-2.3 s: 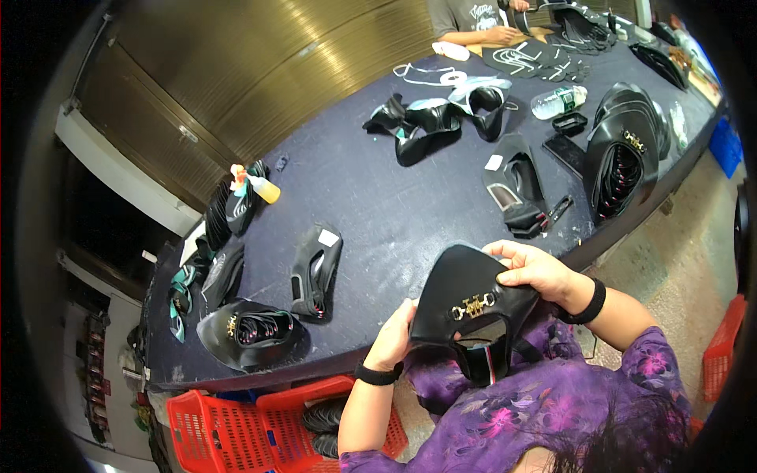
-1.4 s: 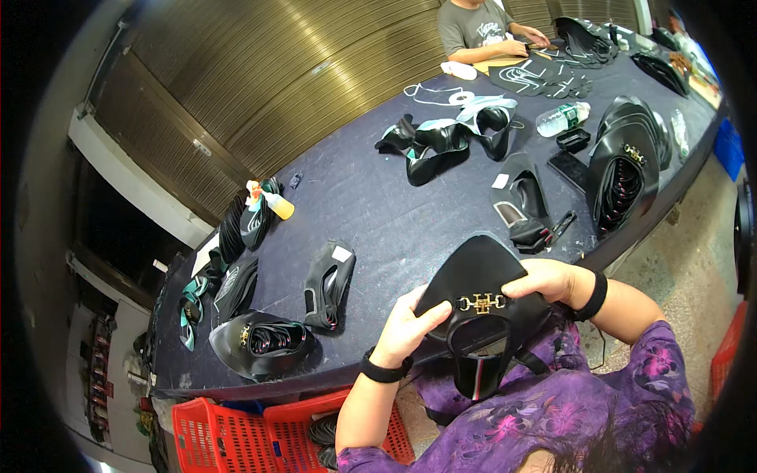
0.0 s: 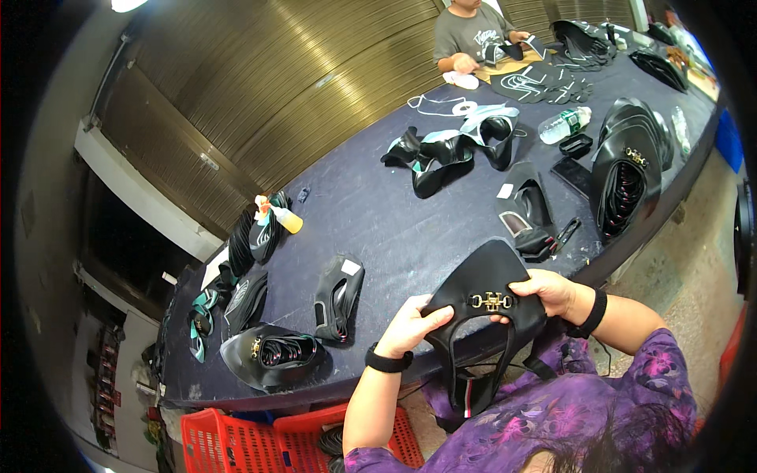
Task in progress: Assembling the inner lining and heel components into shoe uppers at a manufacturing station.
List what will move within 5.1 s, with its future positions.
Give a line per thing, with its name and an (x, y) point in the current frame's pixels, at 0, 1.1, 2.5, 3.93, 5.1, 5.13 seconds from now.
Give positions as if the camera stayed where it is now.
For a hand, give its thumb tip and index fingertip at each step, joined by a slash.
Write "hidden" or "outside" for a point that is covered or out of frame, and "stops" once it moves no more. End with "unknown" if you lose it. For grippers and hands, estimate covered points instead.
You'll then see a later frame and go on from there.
black shoe upper with gold buckle: (486, 305) (473, 301) (496, 296) (501, 304) (469, 288) (468, 289)
left hand: (451, 310)/(454, 309) (437, 304)/(445, 290) (506, 324)/(499, 321) (455, 349)/(459, 320) (445, 336)/(450, 318) (442, 334)/(445, 318)
right hand: (511, 286)/(490, 295) (507, 280)/(491, 294) (525, 293)/(506, 295) (546, 271)/(530, 261) (502, 345)/(476, 323) (499, 344)/(475, 322)

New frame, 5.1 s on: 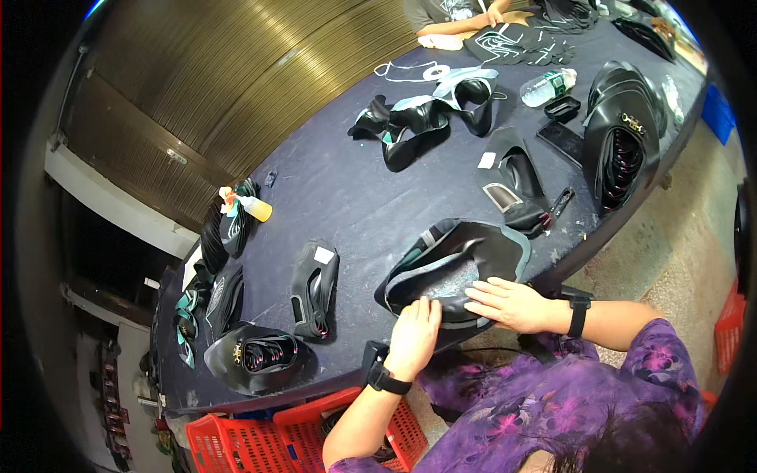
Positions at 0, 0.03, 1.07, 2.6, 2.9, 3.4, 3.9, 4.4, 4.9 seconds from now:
black shoe upper with gold buckle: (455, 270) (454, 270) (426, 266) (470, 278) (470, 272) stops
left hand: (433, 323)/(437, 304) (430, 321)/(431, 304) (399, 343)/(398, 344) (445, 332)/(454, 293) (463, 340)/(457, 292) (460, 325)/(456, 285) (475, 326)/(463, 292) (473, 319)/(459, 290) (475, 328)/(469, 293)
right hand: (495, 328)/(466, 308) (492, 328)/(464, 307) (423, 334)/(421, 326) (528, 283)/(511, 265) (492, 318)/(470, 300) (506, 326)/(483, 311) (494, 321)/(483, 308) (484, 306)/(478, 299) (502, 318)/(490, 309)

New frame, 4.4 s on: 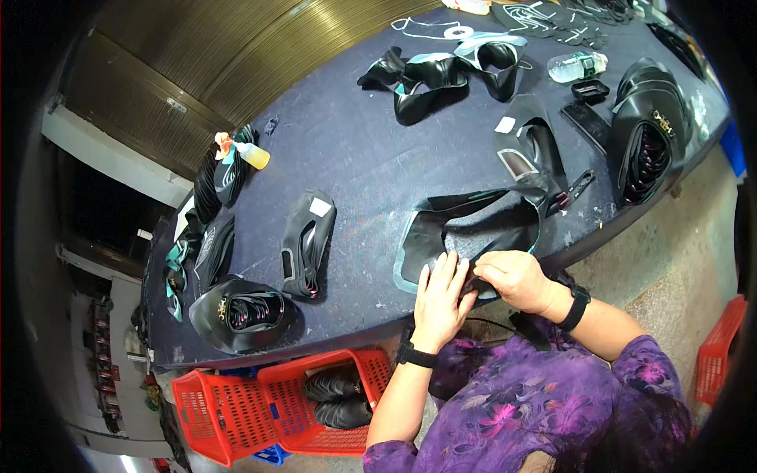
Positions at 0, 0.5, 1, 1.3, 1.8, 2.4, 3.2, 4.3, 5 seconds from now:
black shoe upper with gold buckle: (473, 236) (474, 242) (473, 248) (474, 255) (463, 258) (487, 320) (463, 291) (386, 344) (240, 320)
left hand: (473, 294)/(462, 261) (474, 304)/(472, 265) (473, 297)/(485, 268) (468, 292)/(487, 270) (467, 292)/(478, 273) (476, 272)/(442, 276) (504, 351)/(494, 332) (468, 376)/(454, 367) (312, 318)/(303, 316)
right hand: (488, 282)/(482, 274) (504, 297)/(493, 286) (537, 263)/(528, 232) (548, 261)/(537, 233) (557, 253)/(543, 243) (511, 271)/(515, 256) (507, 258)/(485, 268) (469, 305)/(444, 302) (485, 285)/(480, 286)

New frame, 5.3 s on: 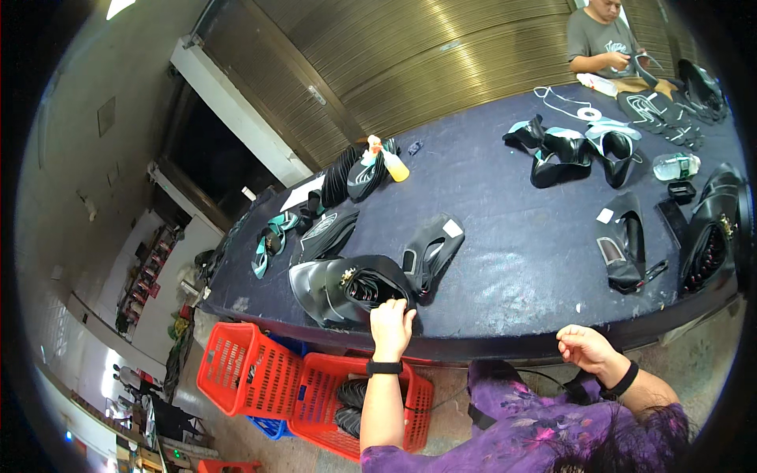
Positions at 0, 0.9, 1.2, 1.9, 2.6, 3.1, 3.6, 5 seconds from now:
black shoe upper with gold buckle: (369, 287) (339, 288) stops
black shoe upper with gold buckle: (559, 167) (559, 167) (559, 167) (559, 163) (531, 197) (551, 265) (574, 285) (579, 269)
black shoe upper with gold buckle: (565, 145) (565, 145) (565, 145) (565, 145) (561, 165) (538, 214) (551, 213) (526, 208)
left hand: (415, 313)/(406, 304) (403, 302)/(387, 290) (495, 229)/(489, 207) (549, 186)/(547, 167) (496, 235)/(500, 242) (526, 319)/(534, 315) (519, 242)/(510, 206) (391, 291)/(389, 285)
right hand: (565, 336)/(562, 337) (577, 334)/(574, 332) (618, 301)/(619, 294) (607, 308)/(609, 299) (614, 304)/(616, 296) (555, 350)/(559, 316) (584, 361)/(583, 334) (598, 343)/(592, 336)

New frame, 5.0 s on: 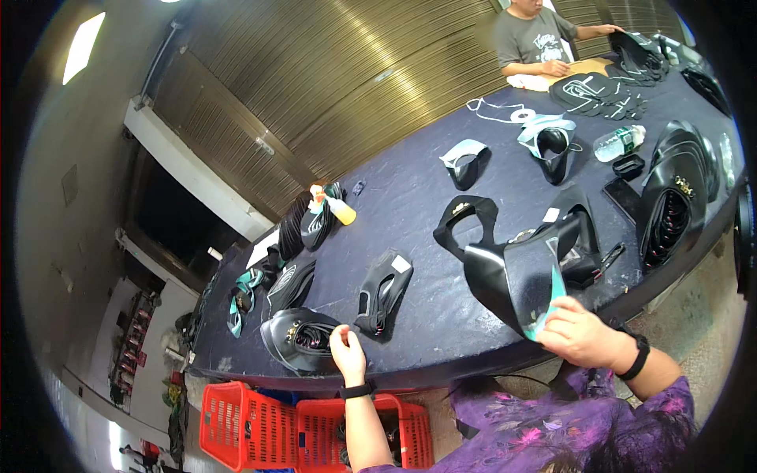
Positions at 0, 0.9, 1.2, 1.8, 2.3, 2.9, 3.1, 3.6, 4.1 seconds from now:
black shoe upper with gold buckle: (516, 281) (515, 292) (515, 291) (532, 285) (515, 282) (517, 326) (517, 329) (506, 301) (506, 307)
grey shoe lining with white label: (383, 291) (383, 288) (384, 286) (397, 288) (490, 323) (509, 284) (512, 281) (511, 326) (509, 324)
left hand: (351, 332)/(348, 327) (375, 340)/(374, 332) (376, 334)/(373, 330) (414, 283)/(410, 281) (534, 358)/(534, 350) (460, 327)/(484, 316) (466, 305)/(489, 309) (469, 304)/(470, 293) (491, 328)/(496, 309)
right hand: (554, 347)/(545, 341) (546, 363)/(536, 333) (546, 361)/(538, 340) (564, 319)/(563, 284) (559, 363)/(561, 334) (555, 393)/(550, 389) (559, 392)/(552, 388) (550, 377)/(529, 348) (544, 377)/(529, 349)

